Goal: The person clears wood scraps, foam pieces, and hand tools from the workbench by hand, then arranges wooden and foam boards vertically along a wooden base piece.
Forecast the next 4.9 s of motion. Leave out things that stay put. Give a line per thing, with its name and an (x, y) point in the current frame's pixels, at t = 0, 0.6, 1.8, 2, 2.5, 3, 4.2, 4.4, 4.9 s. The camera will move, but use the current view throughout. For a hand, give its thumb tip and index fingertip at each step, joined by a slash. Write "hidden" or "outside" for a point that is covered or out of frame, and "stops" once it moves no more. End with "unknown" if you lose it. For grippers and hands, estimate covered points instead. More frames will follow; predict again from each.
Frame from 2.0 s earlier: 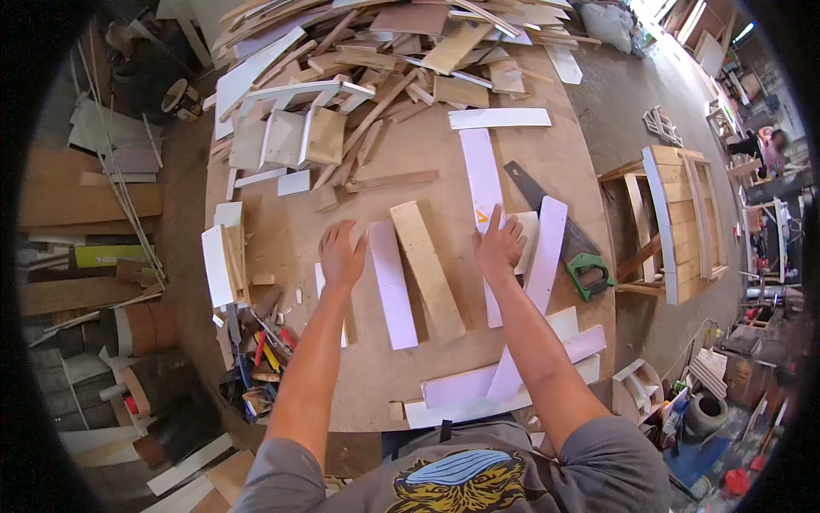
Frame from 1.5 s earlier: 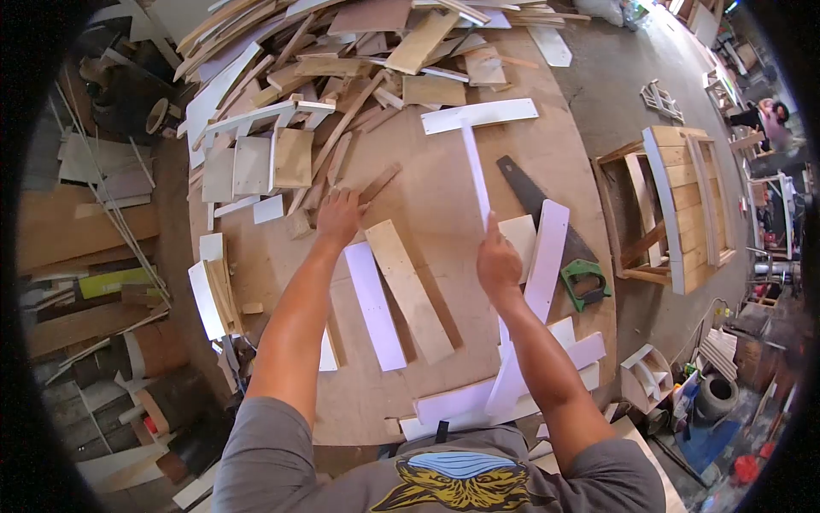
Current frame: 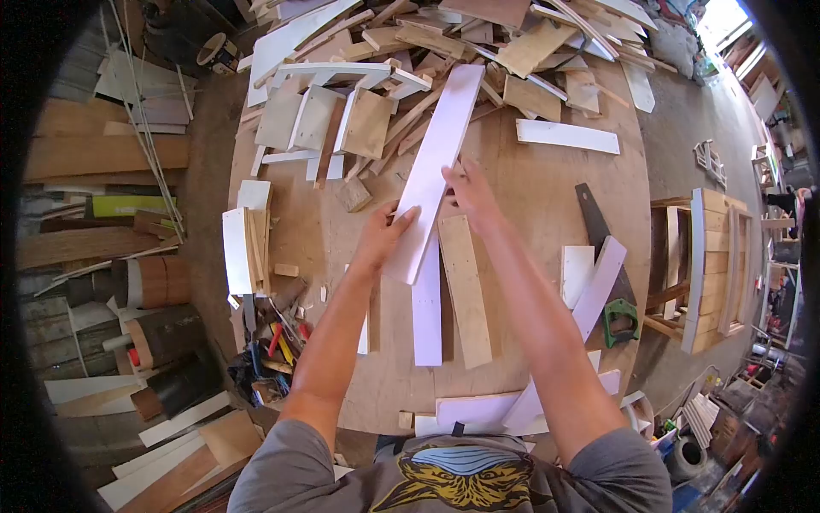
long lavender board: (433, 169) (373, 231) (495, 326) (519, 305) (516, 305) (511, 296) (513, 289) (505, 286) (508, 294)
long lavender board with holes: (583, 321) (574, 333) (508, 308) stops
short lavender board: (427, 301) (427, 301) (427, 301) (427, 301) (427, 301) (406, 288) (397, 286) stops
bare wooden plank: (465, 291) (465, 291) (465, 291) (465, 291) (466, 297) (450, 281) (444, 279) (444, 274) (442, 281)
left hand: (415, 214)/(410, 207) (335, 308)/(332, 295) (476, 390)/(466, 369) (492, 391)/(482, 369) (469, 358)/(486, 345) (441, 350)/(455, 332) (463, 343)/(454, 319) (452, 337)/(451, 316) (500, 362)/(475, 333)
right hand: (444, 170)/(447, 162) (554, 331)/(596, 313) (469, 373)/(510, 345) (502, 350)/(541, 326) (501, 347)/(544, 315) (495, 339)/(540, 309) (494, 332)/(527, 305) (483, 333)/(520, 303) (516, 409)/(523, 379)

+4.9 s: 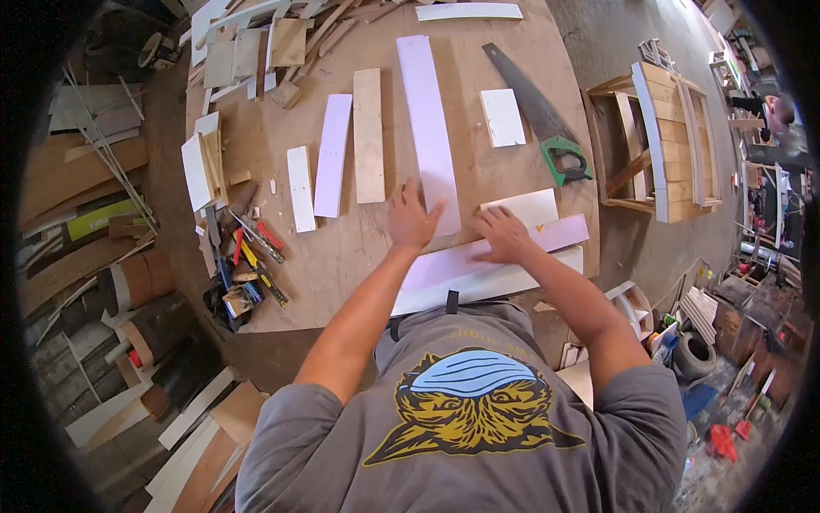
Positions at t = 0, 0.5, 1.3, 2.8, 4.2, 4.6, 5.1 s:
long lavender board: (429, 132) (429, 132) (419, 130) (332, 247) (308, 275) (301, 272) (376, 222)
long pinkish-lavender board: (493, 253) (497, 258) (438, 140) (324, 278) (285, 309) (280, 300) (316, 266)
left hand: (442, 203)/(409, 177) (461, 198)/(417, 163) (425, 204)/(418, 193) (270, 240)/(293, 204) (191, 253)/(221, 223) (206, 254)/(229, 226) (254, 203)/(287, 190)
right hand: (474, 255)/(472, 219) (487, 277)/(481, 245) (413, 111)/(453, 100) (356, 329)/(361, 251) (483, 336)/(441, 293) (421, 339)/(438, 304) (430, 293)/(435, 275)

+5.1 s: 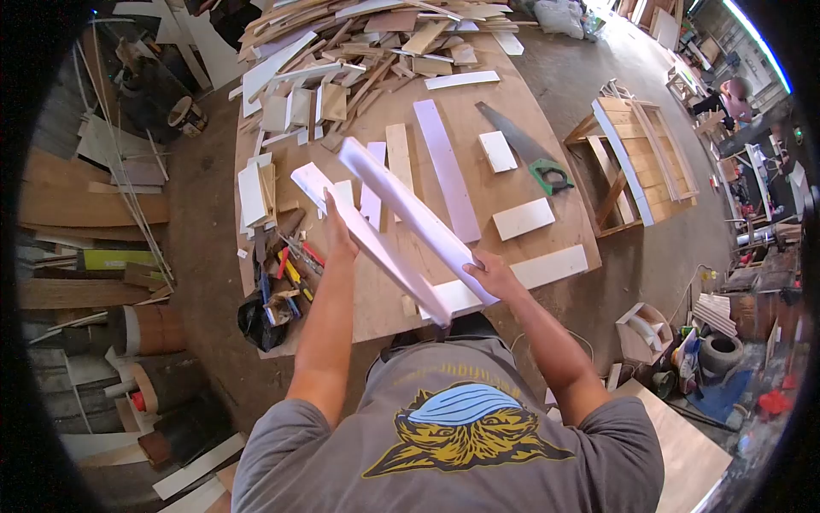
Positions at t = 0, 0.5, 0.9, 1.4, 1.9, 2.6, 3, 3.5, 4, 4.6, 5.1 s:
long lavender board: (416, 218) (453, 169) (446, 155) (440, 151) (445, 164) stops
long pinkish-lavender board: (372, 246) (352, 241) (358, 257) (363, 259) (364, 256) (367, 258) (361, 257) (354, 249) (352, 263) (339, 255) (341, 262)
handsaw with green handle: (527, 149) (527, 149) (527, 149) (527, 149) (527, 149) (527, 149) (527, 149) (527, 149) (527, 149) (527, 149) (515, 133)
short white board: (523, 218) (523, 218) (523, 218) (523, 218) (523, 218) (523, 218) (522, 213) (513, 199) (414, 170) (357, 159) (357, 159)
left hand: (325, 192)/(344, 196) (328, 175)/(334, 190) (346, 191)/(344, 205) (350, 196)/(353, 212) (352, 191)/(350, 207) (356, 196)/(349, 207) (356, 200)/(338, 202) (382, 244)/(349, 237) (366, 248)/(343, 241) (375, 232)/(353, 224) (474, 251)/(448, 232)
right hand: (466, 268)/(467, 256) (473, 206)/(472, 198) (456, 219)/(480, 196) (449, 212)/(474, 188) (452, 208)/(475, 188) (449, 210)/(473, 188) (492, 229)/(500, 192) (515, 215)/(527, 188) (407, 157)/(416, 173) (476, 157)/(489, 151) (542, 167)/(544, 161)

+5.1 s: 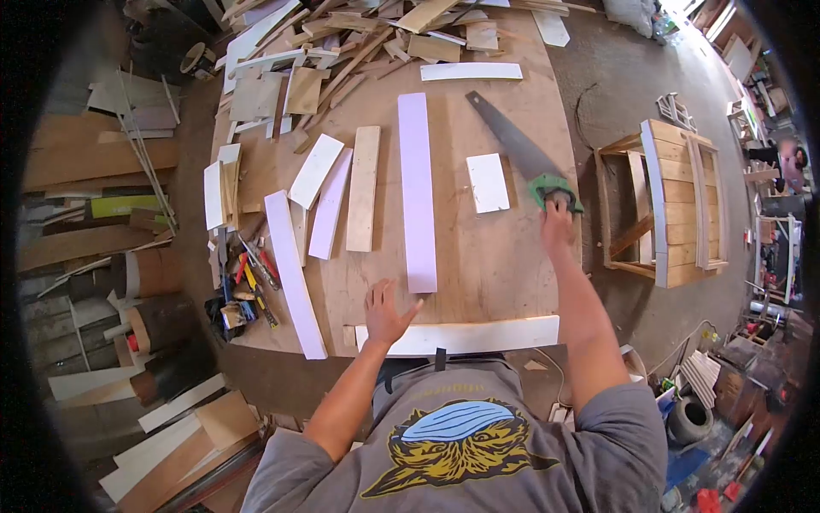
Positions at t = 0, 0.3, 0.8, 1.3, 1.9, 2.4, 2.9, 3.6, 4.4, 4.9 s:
long lavender board: (418, 190) (418, 190) (418, 190) (418, 190) (420, 195) (470, 209) (468, 205) (463, 207) (462, 201) (462, 199)
handsaw with green handle: (525, 154) (525, 135) stops
small white block: (487, 183) (487, 183) (415, 162) (298, 173) (271, 159) stops
left hand: (419, 309)/(395, 281) (416, 358)/(407, 311) (413, 359)/(410, 321) (408, 360)/(402, 321) (405, 354)/(397, 319) (426, 299)/(399, 273) (441, 286)/(413, 259) stops
right hand: (542, 213)/(548, 206) (491, 198)/(508, 173) (403, 193)/(424, 170) (278, 216)/(295, 190) (411, 255)/(444, 218) (459, 265)/(482, 231) (459, 293)/(477, 259) (455, 295)/(466, 264) (453, 289)/(466, 258) (454, 286)/(469, 256)

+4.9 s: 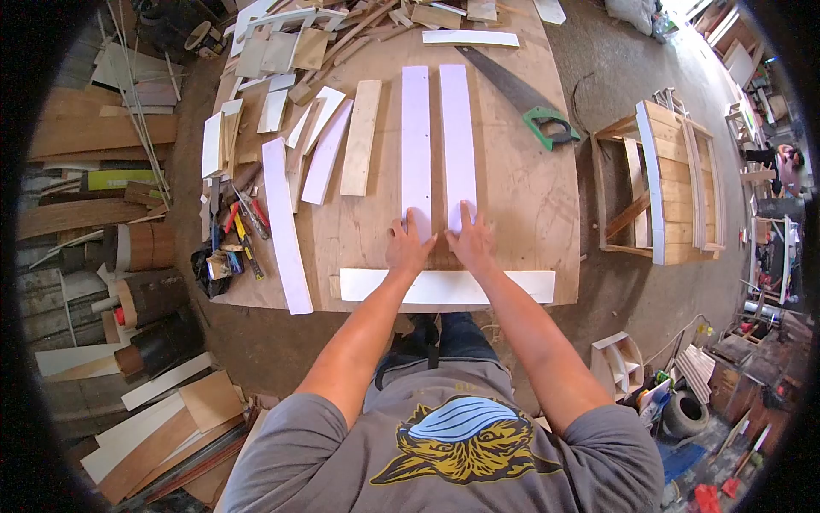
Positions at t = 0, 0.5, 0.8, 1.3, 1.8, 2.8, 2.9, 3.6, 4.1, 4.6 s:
long pinkish-lavender board: (284, 227) (284, 227) (284, 227) (284, 227) (284, 227) (311, 185) (347, 175) (499, 173) (495, 165) (495, 165)
handsaw with green handle: (523, 97) (523, 97) (523, 97) (523, 97) (523, 97) (523, 97) (523, 97) (523, 97) (523, 103) (537, 129)
left hand: (435, 238)/(407, 209) (433, 238)/(406, 209) (434, 240)/(407, 211) (374, 231)/(352, 217) (334, 200)/(309, 185) (292, 169)/(302, 178) (329, 159)/(335, 168) (429, 307)/(432, 267) (433, 283)/(420, 261) (453, 233)/(452, 238)
right hand: (449, 233)/(465, 201) (448, 234)/(465, 203) (447, 236)/(465, 203) (424, 212)/(436, 185) (366, 211)/(370, 188) (302, 227)/(328, 176) (338, 211)/(367, 161) (489, 191)/(518, 172) (534, 148)/(546, 140) (532, 156)/(531, 164)

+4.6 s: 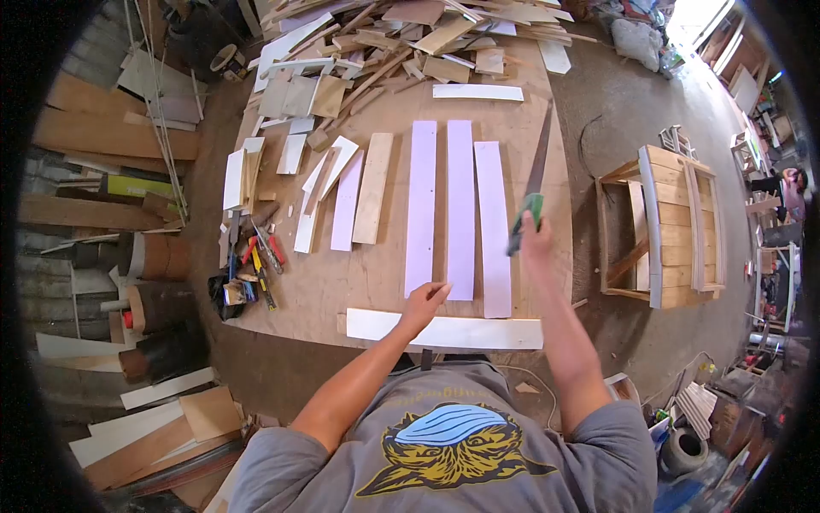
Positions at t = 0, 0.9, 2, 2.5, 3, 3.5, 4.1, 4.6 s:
handsaw with green handle: (534, 186) (294, 230) (251, 133) stops
left hand: (448, 286)/(448, 289) (238, 254)/(245, 247) (246, 203)/(231, 190) (249, 204)/(232, 190) (330, 268)/(325, 243) (388, 347)/(391, 308) (389, 345)/(387, 309) (387, 334)/(382, 309)
right hand: (526, 215)/(526, 222) (356, 182)/(353, 189) (271, 141)/(272, 143) (294, 148)/(295, 151) (413, 218)/(420, 215) (516, 320)/(539, 303) (485, 300)/(500, 266) (494, 338)/(503, 315)

